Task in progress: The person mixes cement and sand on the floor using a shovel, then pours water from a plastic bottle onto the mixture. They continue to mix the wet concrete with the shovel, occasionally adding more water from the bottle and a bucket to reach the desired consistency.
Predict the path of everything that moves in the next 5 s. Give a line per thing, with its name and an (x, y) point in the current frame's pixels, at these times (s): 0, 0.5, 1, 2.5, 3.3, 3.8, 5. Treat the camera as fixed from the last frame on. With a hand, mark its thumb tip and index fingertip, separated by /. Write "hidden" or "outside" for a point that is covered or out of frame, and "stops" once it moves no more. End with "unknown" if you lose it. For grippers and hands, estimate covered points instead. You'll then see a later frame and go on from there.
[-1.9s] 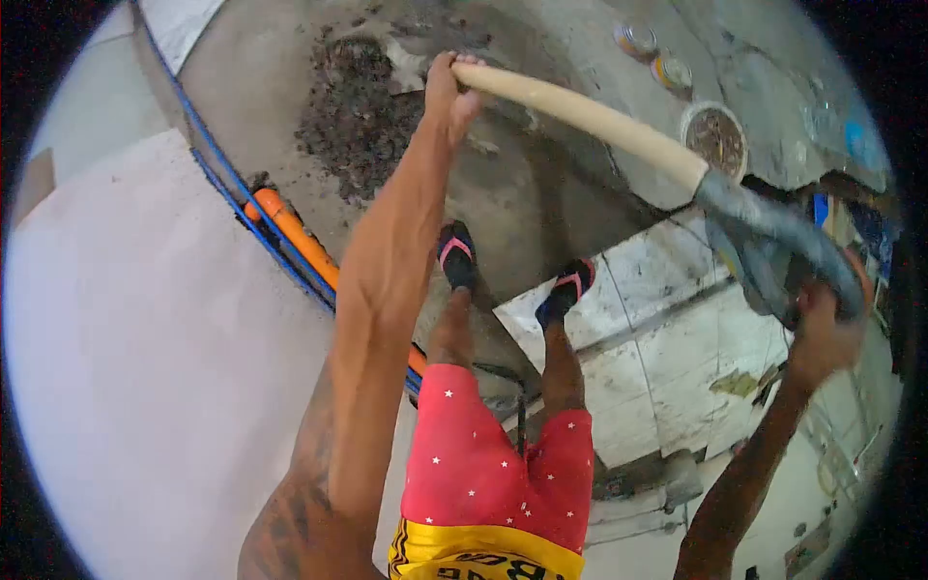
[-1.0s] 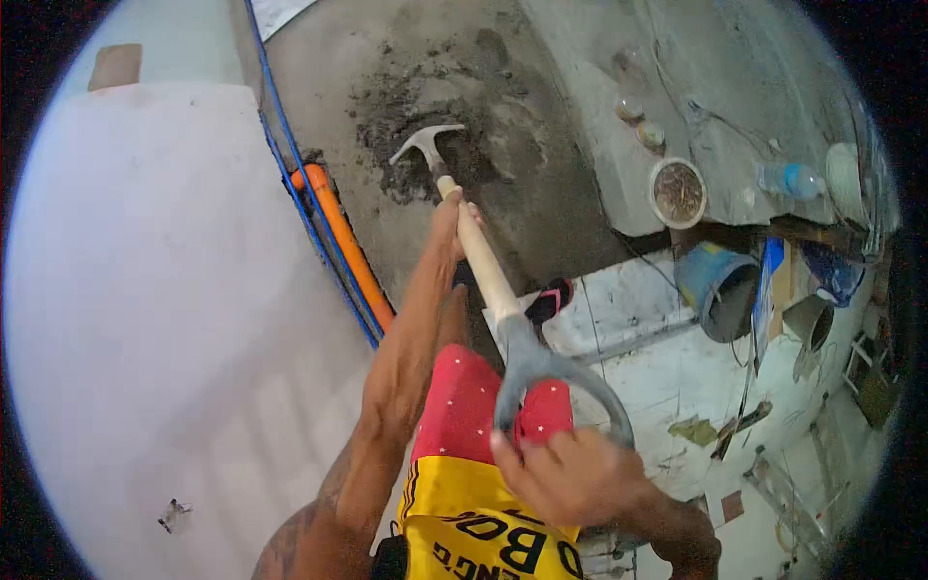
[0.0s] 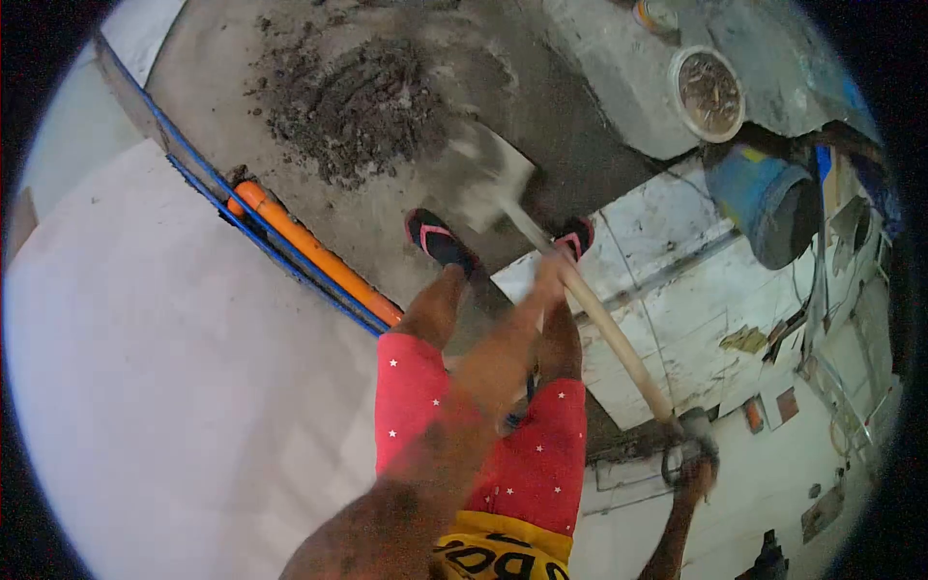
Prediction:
shovel with wooden shaft and D-grip: (592, 304) (490, 251) (430, 237) (484, 261) outside hidden hidden
left hand: (571, 263)/(567, 264) (429, 189)/(431, 191) (329, 144)/(330, 151) (443, 171)/(451, 179) (460, 490)/(481, 469) outside/(568, 558) outside
right hand: (703, 462)/(701, 456) (637, 364)/(631, 364) (653, 344)/(648, 348) (616, 484)/(631, 470) outside unknown

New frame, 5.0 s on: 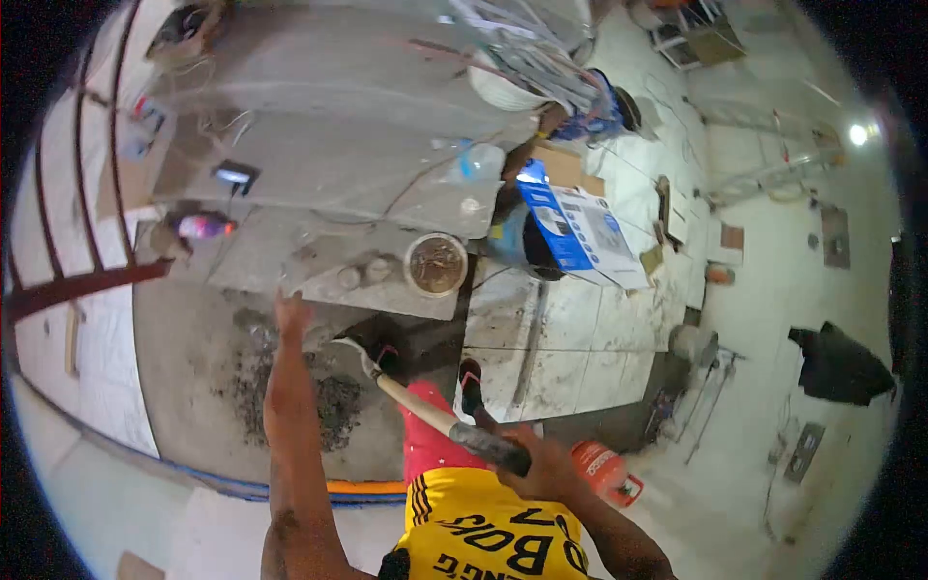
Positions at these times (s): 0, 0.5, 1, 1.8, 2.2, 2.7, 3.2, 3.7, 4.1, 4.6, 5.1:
shovel with wooden shaft and D-grip: (415, 405) (456, 446) (677, 563) (744, 479) (734, 474) (734, 460) (728, 445) (713, 430) (711, 419) (717, 417) (701, 418)
clear plastic water container: (300, 271) (326, 322) (448, 410) (509, 397) (638, 320) (702, 338) (725, 351) (709, 344) (696, 339) (700, 354) (692, 349)
left hand: (309, 307)/(304, 297) (348, 339)/(342, 331) (475, 443)/(456, 426) (527, 414)/(521, 413) (651, 337)/(643, 331) (714, 345)/(710, 340) (727, 356)/(727, 353) (708, 357)/(707, 356) (692, 354)/(691, 353) (706, 354)/(704, 354) (695, 352)/(695, 351)
right hand: (493, 475)/(503, 436) (500, 505)/(510, 464) (710, 555)/(704, 540) (748, 494)/(741, 495) (741, 507)/(735, 508) (738, 483)/(732, 485) (737, 484)/(734, 481) (752, 461)/(748, 461) (755, 448)/(752, 447) (757, 448)/(754, 446) (748, 445)/(745, 442)

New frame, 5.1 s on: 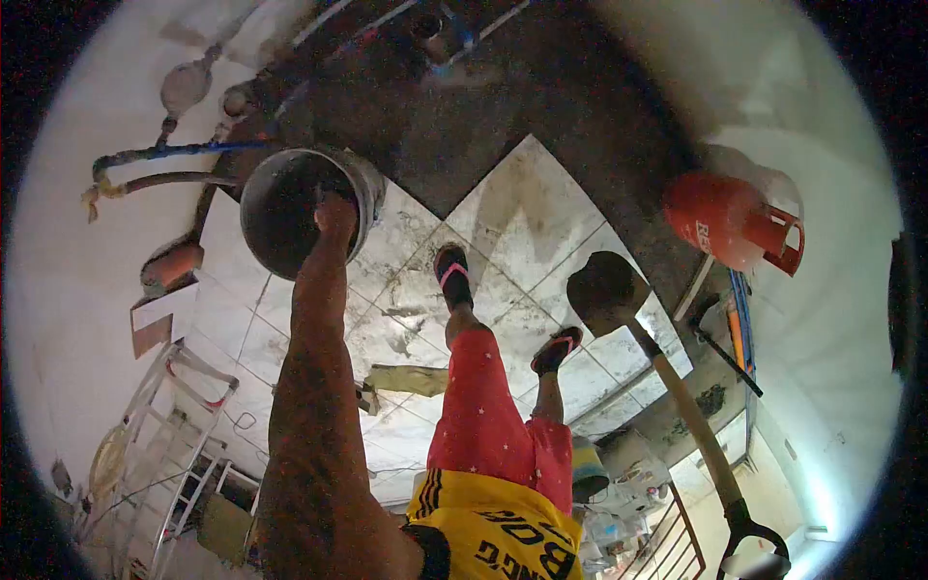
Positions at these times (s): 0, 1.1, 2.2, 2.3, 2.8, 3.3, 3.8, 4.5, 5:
shovel with wooden shaft and D-grip: (679, 394) (710, 470) (733, 561) (738, 555) (747, 543) (752, 513) (749, 491) (753, 491) (755, 495)
clear plastic water container: (334, 196) (318, 245) (758, 468) (768, 474) (778, 479) (774, 484) (764, 468) (755, 447) (752, 449)
left hand: (346, 211)/(339, 207) (304, 278)/(301, 273) (754, 476)/(755, 474) (767, 479)/(768, 478) (781, 477)/(781, 477) (775, 483)/(776, 482) (765, 467)/(765, 467) (753, 451)/(752, 449) (750, 454)/(749, 452)
right hand: (766, 556)/(755, 549) outside/(759, 578) outside outside/(721, 579) (735, 568)/(732, 566) (752, 518)/(748, 516) (742, 502)/(739, 502) (748, 501)/(743, 501) (750, 503)/(745, 504)

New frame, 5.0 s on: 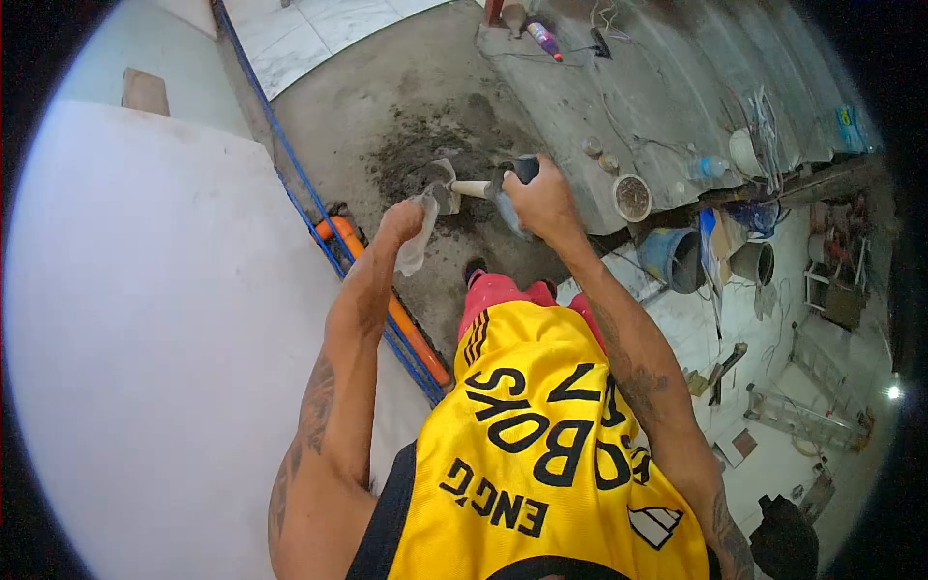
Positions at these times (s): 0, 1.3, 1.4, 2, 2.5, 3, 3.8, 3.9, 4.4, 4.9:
shovel with wooden shaft and D-grip: (473, 188) (468, 191) (460, 192) (389, 202) (410, 252) (430, 240) (496, 232) (482, 234) (395, 203) (437, 231)
clear plastic water container: (416, 236) (404, 206) (396, 207) (385, 339) (392, 350) (384, 319) (395, 307) (395, 305) (383, 295) (374, 286)
left hand: (417, 218)/(416, 217) (401, 193)/(398, 194) (392, 202)/(386, 205) (388, 340)/(385, 346) (394, 354)/(391, 356) (386, 325)/(383, 330) (401, 311)/(395, 317) (401, 307)/(395, 313) (388, 299)/(381, 305) (373, 280)/(366, 285)
right hand: (510, 173)/(530, 169) (496, 170)/(508, 173) (488, 151)/(493, 160) (363, 168)/(376, 180) (456, 320)/(446, 298) (472, 223)/(485, 223) (575, 201)/(586, 219) (514, 209)/(525, 217) (439, 184)/(439, 151) (514, 303)/(476, 275)

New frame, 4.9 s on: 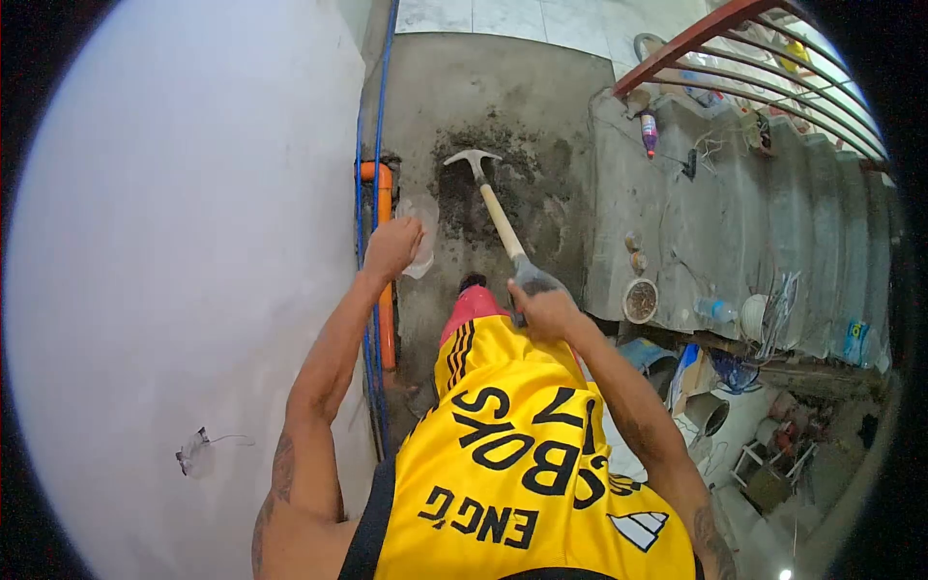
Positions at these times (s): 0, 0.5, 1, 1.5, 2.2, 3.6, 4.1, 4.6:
shovel with wooden shaft and D-grip: (502, 223) (503, 224) (512, 225) (519, 222) (553, 194) (485, 218) (518, 207) (530, 156)
clear plastic water container: (419, 235) (431, 200) (438, 195) (444, 197) (444, 200) (419, 268) (421, 276) (413, 283)
left hand: (422, 228)/(412, 229) (439, 186)/(429, 184) (453, 174)/(445, 175) (461, 174)/(455, 176) (461, 179)/(453, 181) (424, 268)/(412, 269) (424, 267)/(413, 268) (414, 284)/(405, 282)
right hand: (528, 321)/(511, 279) (522, 327)/(506, 281) (523, 340)/(509, 296) (509, 318)/(507, 274) (563, 212)/(571, 215) (478, 285)/(482, 244) (569, 195)/(577, 204) (541, 186)/(555, 165)

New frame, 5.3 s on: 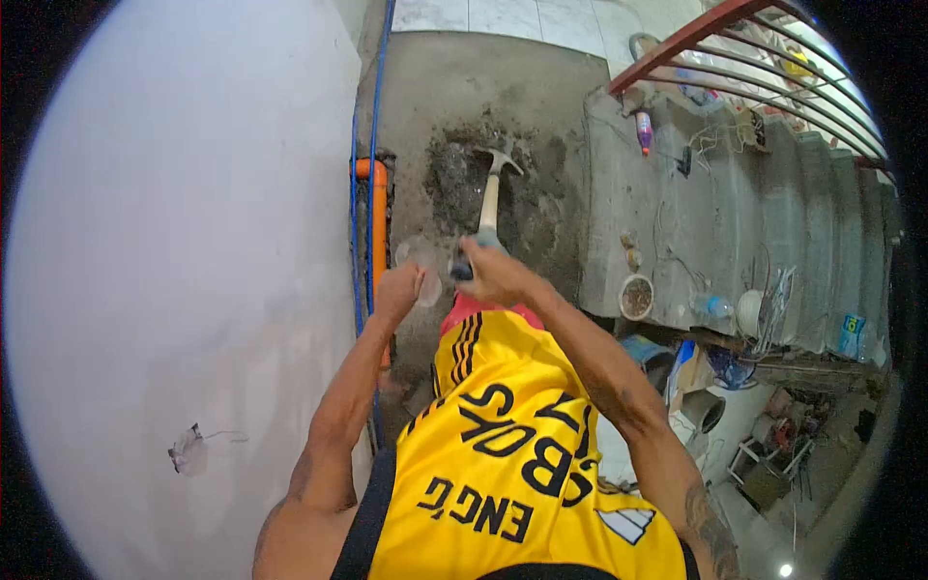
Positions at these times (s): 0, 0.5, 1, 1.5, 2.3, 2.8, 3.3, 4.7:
shovel with wooden shaft and D-grip: (490, 203) (482, 222) (504, 224) (547, 227) (569, 240) (552, 222) (525, 191) (662, 228)
clear plastic water container: (420, 271) (418, 263) (418, 272) (450, 239) (447, 231) (449, 232) (423, 209) (711, 217)
left hand: (422, 272)/(412, 273) (423, 260)/(413, 260) (424, 267)/(412, 271) (457, 248)/(444, 249) (469, 213)/(462, 214) (469, 204)/(461, 204) (431, 210)/(415, 211) (711, 228)/(710, 224)
right hand: (466, 295)/(466, 261) (470, 306)/(473, 264) (516, 276)/(533, 241) (589, 246)/(596, 254) (623, 254)/(625, 263) (588, 206)/(593, 216) (555, 179)/(560, 181) (660, 265)/(661, 255)

